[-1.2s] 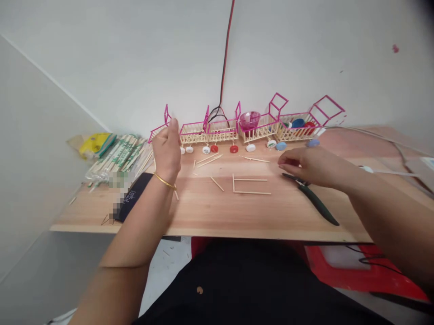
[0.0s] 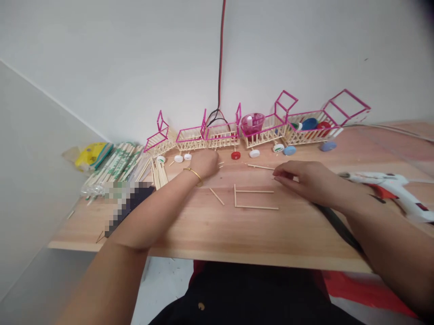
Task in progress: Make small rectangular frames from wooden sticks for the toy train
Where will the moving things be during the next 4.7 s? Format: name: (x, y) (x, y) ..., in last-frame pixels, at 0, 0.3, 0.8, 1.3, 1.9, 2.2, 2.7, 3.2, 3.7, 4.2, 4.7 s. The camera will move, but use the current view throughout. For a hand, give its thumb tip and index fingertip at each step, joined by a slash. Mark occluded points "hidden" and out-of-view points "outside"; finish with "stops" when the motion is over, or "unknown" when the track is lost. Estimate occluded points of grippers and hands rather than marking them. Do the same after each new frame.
short wooden stick: hidden hidden hidden (285, 201) (277, 200) stops
left hand: (216, 163)/(213, 164) (254, 173)/(249, 175) (282, 200)/(276, 201) (265, 172)/(265, 172) (261, 189)/(261, 185) (259, 191)/(259, 186) (260, 192)/(256, 187) (254, 186)/(252, 183) (251, 181)/(247, 177) (247, 180)/(245, 175) (246, 180)/(244, 176)
right hand: (279, 177)/(276, 178) (280, 179)/(275, 178) (287, 204)/(287, 204) (285, 199)/(292, 200) (275, 198)/(283, 200) (277, 199)/(283, 200) (279, 198)/(286, 198) (283, 213)/(275, 189) (281, 212)/(273, 191) stops

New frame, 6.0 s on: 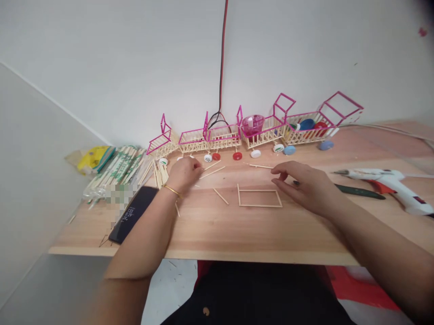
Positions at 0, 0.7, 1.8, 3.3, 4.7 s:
long wooden stick: (214, 172) (206, 171) (201, 161) (233, 160) (220, 191)
long wooden stick: (210, 166) (204, 169) (199, 159) (232, 157) (204, 171)
left hand: (202, 169)/(199, 173) (197, 178)/(196, 177) (198, 166)/(196, 168) (225, 168)/(224, 170) (203, 179)/(202, 181)
right hand: (275, 180)/(272, 175) (276, 182)/(273, 180) (281, 180)/(278, 180) (287, 154)/(277, 149) (226, 179)/(226, 183)

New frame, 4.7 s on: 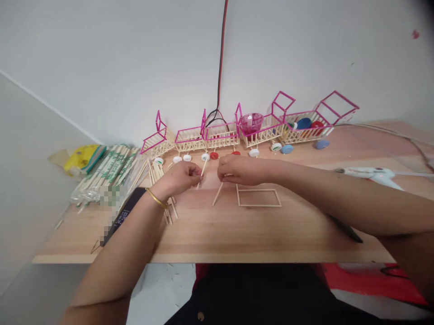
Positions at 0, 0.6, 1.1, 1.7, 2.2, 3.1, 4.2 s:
long wooden stick: (219, 191) (210, 199) (215, 199) (215, 199) (215, 199) (226, 200) (220, 185)
long wooden stick: (203, 172) (193, 180) (184, 180) (190, 177) (218, 185) (225, 191) (220, 182)
left hand: (201, 180)/(200, 182) (196, 187)/(199, 190) (188, 185)/(191, 187) (195, 184)/(198, 180) (218, 186)/(216, 189) (224, 196)/(223, 196) (217, 185)/(215, 188)
right hand: (226, 180)/(226, 183) (224, 202)/(227, 202) (226, 195)/(229, 196) (236, 185)/(238, 187) (277, 186)/(278, 189) (288, 175)/(285, 176) (288, 176)/(285, 177)

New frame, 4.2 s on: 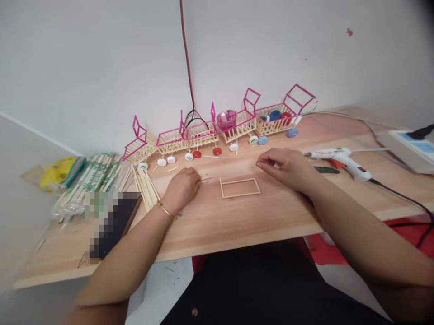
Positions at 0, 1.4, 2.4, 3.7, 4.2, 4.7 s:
left hand: (201, 182)/(200, 185) (190, 177)/(189, 180) (201, 182)/(208, 179) unknown
right hand: (260, 164)/(259, 166) (259, 166)/(257, 168) (257, 166)/(252, 166) (319, 221)/(345, 222) (305, 175)/(304, 178) (287, 176)/(284, 178)

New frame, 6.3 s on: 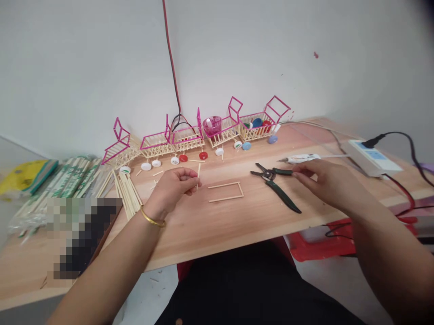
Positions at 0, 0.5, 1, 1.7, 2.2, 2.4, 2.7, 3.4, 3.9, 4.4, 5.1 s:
white hot glue gun: (305, 159) (311, 162) (286, 169) (217, 189) (220, 191) (221, 190) (221, 190) (224, 189) (223, 191) (226, 189) (227, 189)
right hand: (296, 173)/(295, 174) (312, 163)/(323, 171) unknown

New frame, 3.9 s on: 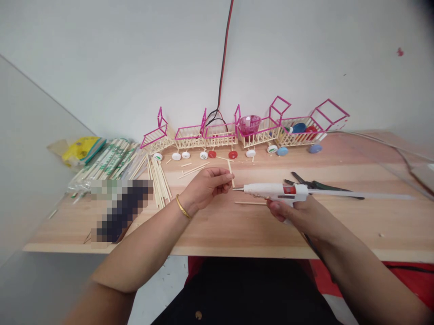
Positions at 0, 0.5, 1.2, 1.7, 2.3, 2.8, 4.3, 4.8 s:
white hot glue gun: (281, 192) (284, 191) (283, 192) (313, 185) (319, 190) (338, 194) stops
long wooden stick: (252, 203) (252, 203) (252, 203) (252, 203) (252, 203) (249, 203) (267, 182) (266, 183)
right hand: (269, 203)/(278, 213) (271, 200)/(280, 213) (270, 203)/(278, 213) (298, 196)/(300, 183) (326, 196)/(319, 181) (254, 203)/(256, 205) (264, 187)/(256, 184) (263, 188)/(253, 185)

